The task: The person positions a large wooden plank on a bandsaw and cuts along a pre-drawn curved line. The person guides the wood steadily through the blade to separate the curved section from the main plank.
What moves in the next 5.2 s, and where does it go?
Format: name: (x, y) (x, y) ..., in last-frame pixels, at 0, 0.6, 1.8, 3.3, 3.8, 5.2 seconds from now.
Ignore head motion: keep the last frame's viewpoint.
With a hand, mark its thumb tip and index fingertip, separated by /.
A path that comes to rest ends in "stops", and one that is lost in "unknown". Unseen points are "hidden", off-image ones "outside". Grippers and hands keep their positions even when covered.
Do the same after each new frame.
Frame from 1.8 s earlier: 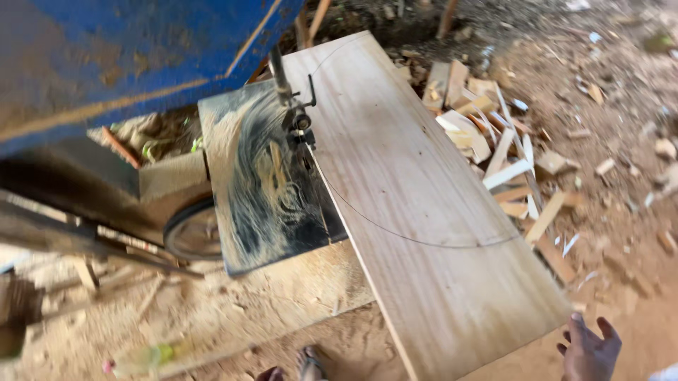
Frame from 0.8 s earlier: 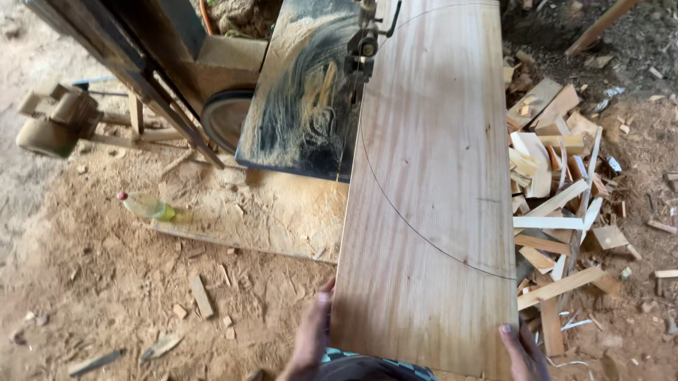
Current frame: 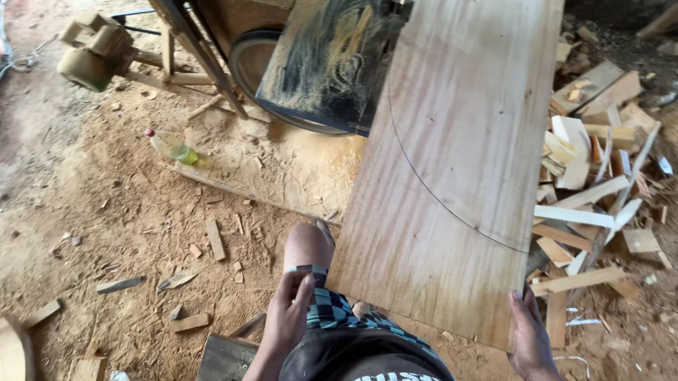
left hand: (312, 281)/(312, 280) (354, 251)/(334, 227) (356, 234)/(337, 209) stops
right hand: (514, 297)/(513, 279) (510, 293)/(503, 298) (511, 283)/(504, 288) (509, 287)/(506, 283) (510, 288)/(505, 283) (508, 286)/(502, 292)

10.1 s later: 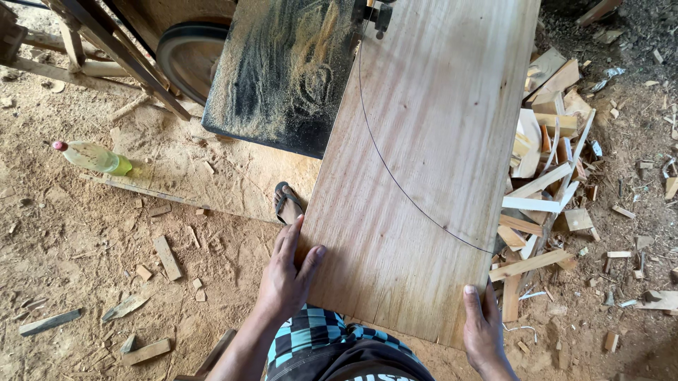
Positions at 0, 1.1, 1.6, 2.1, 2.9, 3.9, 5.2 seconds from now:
left hand: (321, 249)/(297, 216) (319, 247)/(296, 214) (319, 245)/(295, 214) (316, 244)/(295, 211) (315, 243)/(294, 209) (312, 241)/(291, 205) (306, 238)/(287, 203)
right hand: (471, 288)/(465, 290) (468, 289)/(463, 287) (466, 290)/(466, 279) (464, 289)/(469, 275) (462, 290)/(469, 276) (459, 291)/(468, 277) (454, 296)/(466, 282)

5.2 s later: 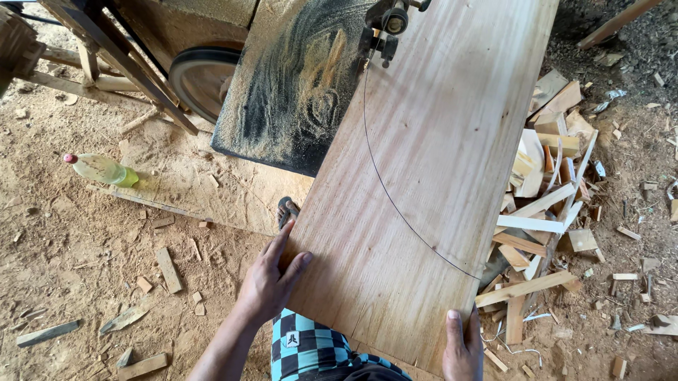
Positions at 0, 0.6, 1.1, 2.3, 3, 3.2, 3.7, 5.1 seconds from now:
left hand: (307, 256)/(289, 220) (306, 254)/(289, 219) (305, 252)/(287, 216) (303, 248)/(285, 215) (300, 244)/(281, 216) stops
right hand: (456, 313)/(468, 298) (453, 312)/(468, 299) (452, 311)/(466, 295) (447, 311)/(462, 295) (462, 291)/(471, 278) (478, 246)/(484, 241) (490, 184)/(483, 188) (489, 188)/(481, 195)

